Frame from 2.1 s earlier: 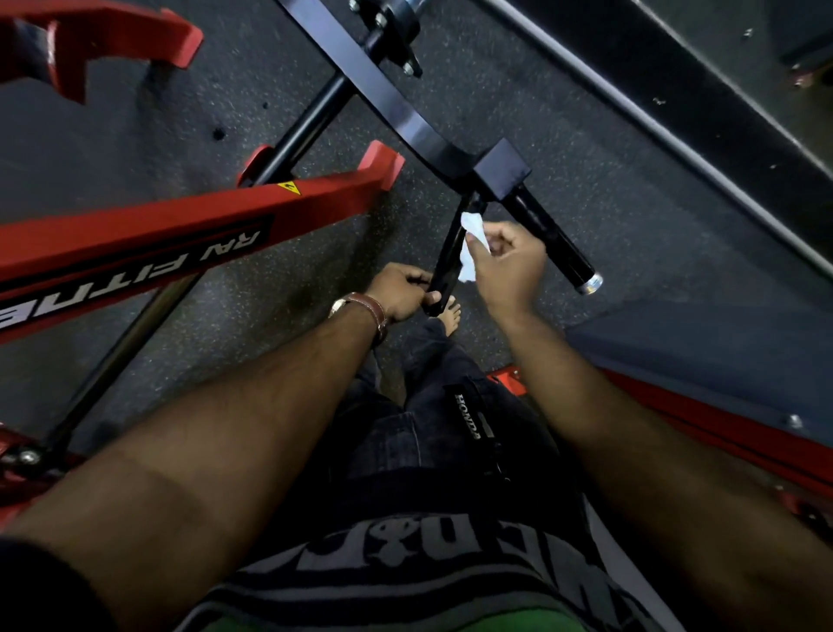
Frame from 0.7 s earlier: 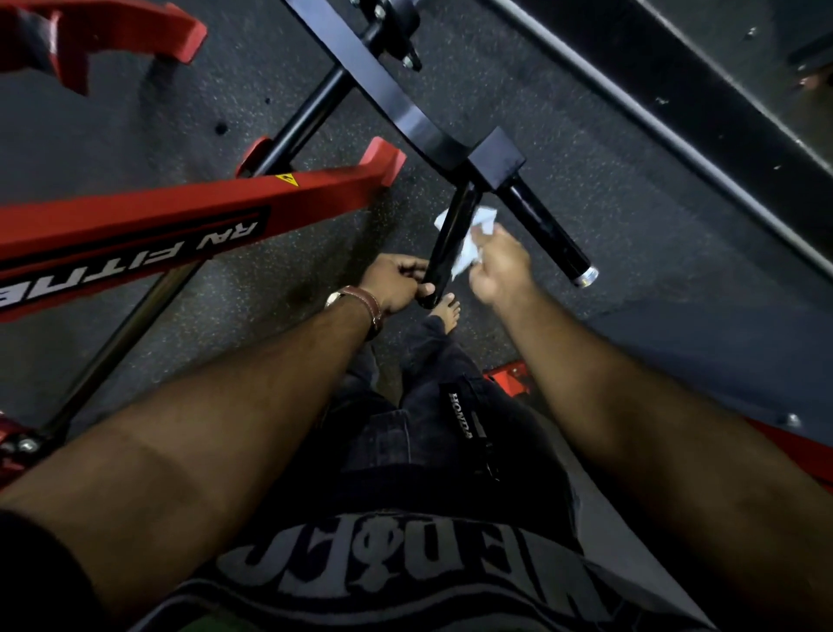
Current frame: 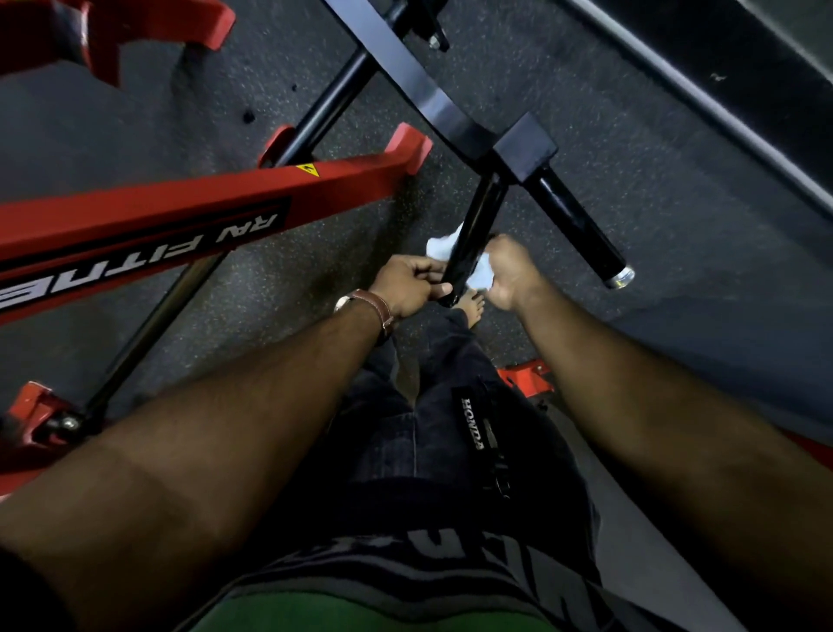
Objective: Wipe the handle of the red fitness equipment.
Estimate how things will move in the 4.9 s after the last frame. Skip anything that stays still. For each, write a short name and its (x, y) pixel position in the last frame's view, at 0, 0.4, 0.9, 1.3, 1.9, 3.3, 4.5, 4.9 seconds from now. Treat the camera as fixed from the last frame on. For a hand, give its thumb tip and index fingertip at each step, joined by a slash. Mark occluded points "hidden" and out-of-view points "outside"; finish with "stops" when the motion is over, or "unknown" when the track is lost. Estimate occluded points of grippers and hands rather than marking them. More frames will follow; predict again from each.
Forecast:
white cleaning wipe: (463, 259) (470, 263) (474, 225) (459, 275) (473, 256) (454, 289) (448, 291) (457, 301)
left hand: (442, 294)/(443, 277) (440, 293)/(443, 273) (434, 309)/(443, 277) (435, 309)/(444, 277) (430, 311)/(432, 287) (408, 302)/(435, 288) (437, 305)/(416, 274) (424, 306)/(416, 277)
right hand: (465, 250)/(447, 243) (477, 263)/(476, 250) (461, 240)/(467, 228) (451, 288)/(445, 273) (478, 271)/(474, 253) (452, 306)/(445, 286) (470, 275)/(444, 277) (458, 293)/(461, 286)

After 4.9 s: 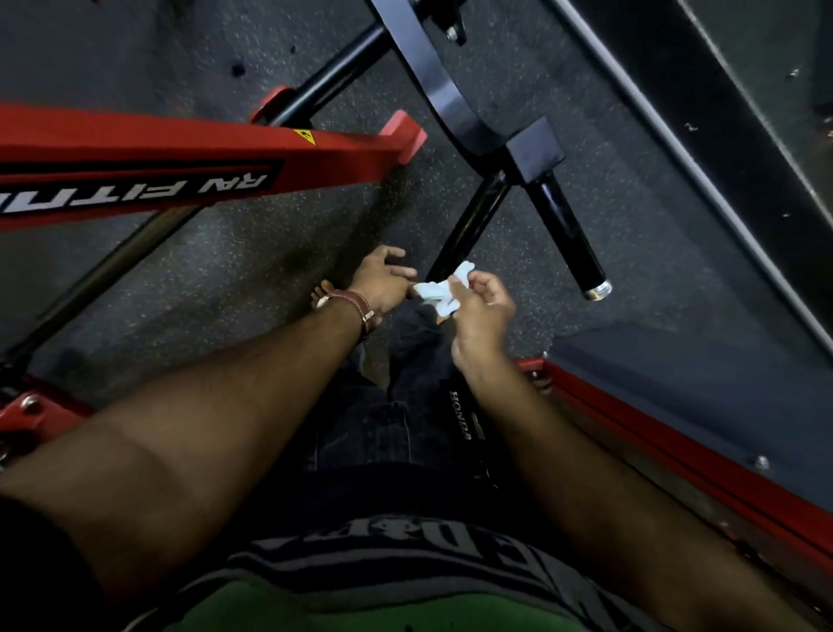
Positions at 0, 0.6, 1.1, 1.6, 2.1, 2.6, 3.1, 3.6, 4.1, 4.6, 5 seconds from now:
white cleaning wipe: (445, 291) (442, 264) (425, 283) (452, 277) (460, 269) (470, 256) (462, 255) (437, 306) (492, 219) (496, 18) outside
left hand: (410, 293)/(405, 263) (409, 287)/(408, 268) (399, 287)/(401, 263) (423, 294)/(397, 262) (420, 286)/(409, 258) (418, 286)/(429, 274) (401, 290)/(424, 277) (411, 293)/(427, 276) (459, 244)/(457, 222) (392, 28)/outside outside
right hand: (447, 284)/(451, 277) (430, 298)/(434, 287) (430, 286)/(435, 276) (455, 279)/(444, 266) (470, 254)/(457, 243) (486, 244)/(487, 227) (469, 272)/(470, 241) (443, 305)/(435, 285) (510, 221)/(501, 207) (530, 15)/(515, 2) outside

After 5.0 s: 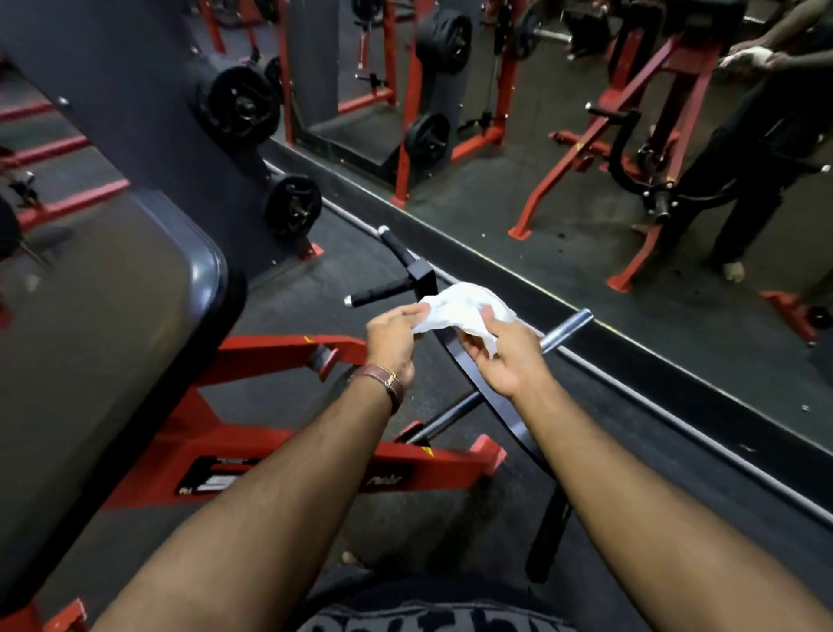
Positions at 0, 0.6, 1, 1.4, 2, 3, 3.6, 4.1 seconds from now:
white cleaning wipe: (463, 310) (421, 277) (409, 251) (417, 254) (407, 242) (415, 260) (403, 257) (410, 264)
left hand: (426, 315)/(431, 305) (409, 279)/(413, 266) (398, 232)/(411, 239) (414, 252)/(410, 249) (417, 264)/(410, 264) (420, 269)/(407, 270) (421, 270)/(399, 266) (421, 270)/(390, 269)
right hand: (475, 310)/(470, 304) (420, 289)/(423, 262) (414, 250)/(415, 246) (420, 242)/(423, 237) (404, 246)/(403, 246) (408, 256)/(410, 252) (403, 255)/(406, 253) (411, 262)/(403, 272)

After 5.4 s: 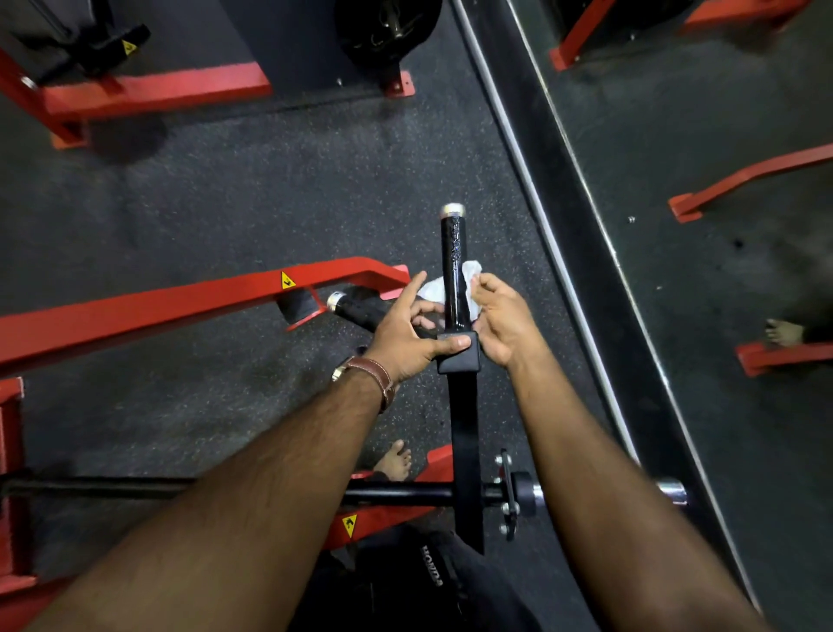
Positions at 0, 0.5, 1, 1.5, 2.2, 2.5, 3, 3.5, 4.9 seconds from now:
white cleaning wipe: (458, 288) (467, 278) (463, 260) (464, 259) (443, 241) (439, 255) (459, 241) (444, 219) (441, 207)
left hand: (463, 344)/(425, 276) (465, 344)/(416, 276) (465, 341)/(415, 274) (467, 344)/(450, 298) (465, 343)/(433, 310) (465, 344)/(434, 310) (468, 339)/(444, 269) stops
right hand: (464, 282)/(458, 282) (464, 291)/(465, 284) (458, 259)/(462, 252) (462, 254)/(467, 250) (447, 250)/(429, 243) (449, 269)/(438, 267) (451, 244)/(454, 228) (440, 228)/(445, 217) (448, 204)/(441, 205)

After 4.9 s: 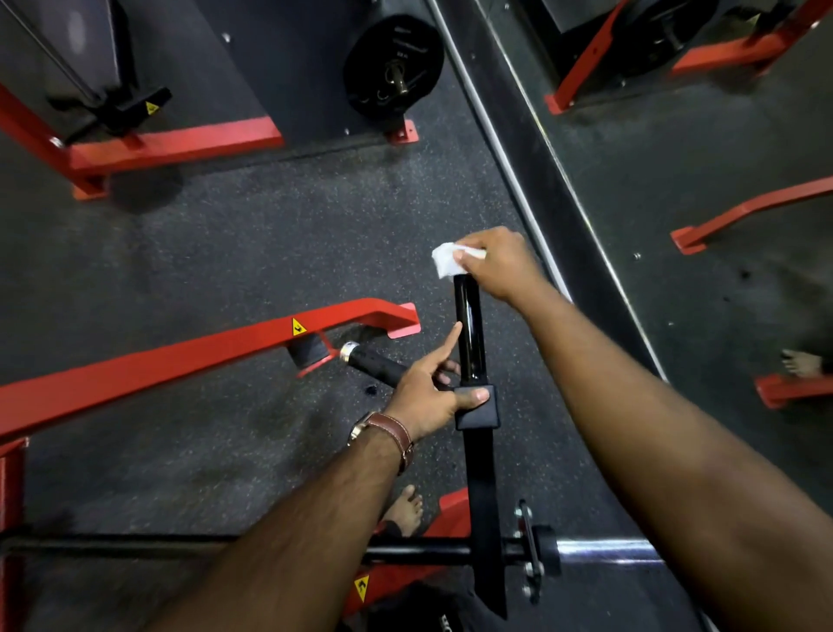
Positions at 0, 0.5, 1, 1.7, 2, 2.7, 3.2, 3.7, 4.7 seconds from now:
white cleaning wipe: (453, 258) (466, 254) (467, 293) (430, 396) (429, 399) (429, 369) (415, 361) (389, 400) (447, 373)
left hand: (483, 392)/(460, 322) (482, 393)/(460, 323) (480, 394)/(456, 328) (481, 402)/(421, 388) (482, 404)/(425, 388) (476, 396)/(402, 381) (479, 396)/(394, 385) (463, 409)/(416, 387) (478, 400)/(379, 382)
right hand: (460, 256)/(453, 256) (469, 256)/(467, 253) (469, 307)/(475, 309) (434, 398)/(424, 392) (432, 405)/(426, 394) (434, 369)/(428, 370) (425, 365)/(416, 370) (386, 399)/(378, 379) (434, 367)/(436, 378)

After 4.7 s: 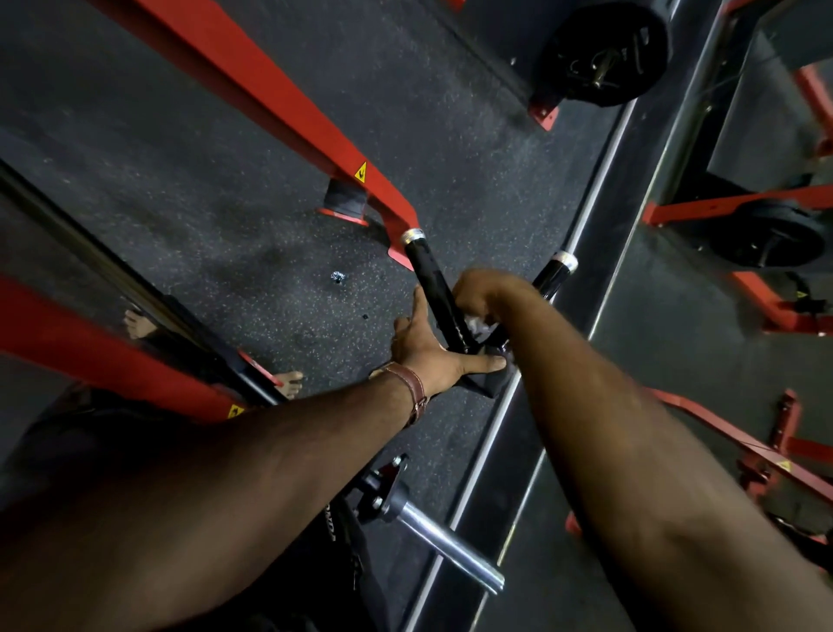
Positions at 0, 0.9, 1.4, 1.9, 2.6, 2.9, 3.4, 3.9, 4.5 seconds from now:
white cleaning wipe: (476, 326) (452, 293) (423, 290) (446, 276) (436, 244) (440, 251) (445, 268) (434, 269) (400, 256)
left hand: (509, 368)/(423, 283) (456, 347)/(457, 319) (452, 350)/(453, 325) (463, 340)/(451, 322) (466, 331)/(447, 319) (467, 330)/(450, 317) (466, 323)/(445, 309) (454, 321)/(439, 313) (448, 310)/(432, 304)
right hand: (470, 312)/(464, 321) (445, 304)/(437, 287) (419, 291)/(421, 279) (439, 274)/(444, 267) (427, 253)/(434, 244) (427, 256)/(433, 247) (441, 289)/(421, 278) (437, 277)/(432, 269) (404, 259)/(406, 246)

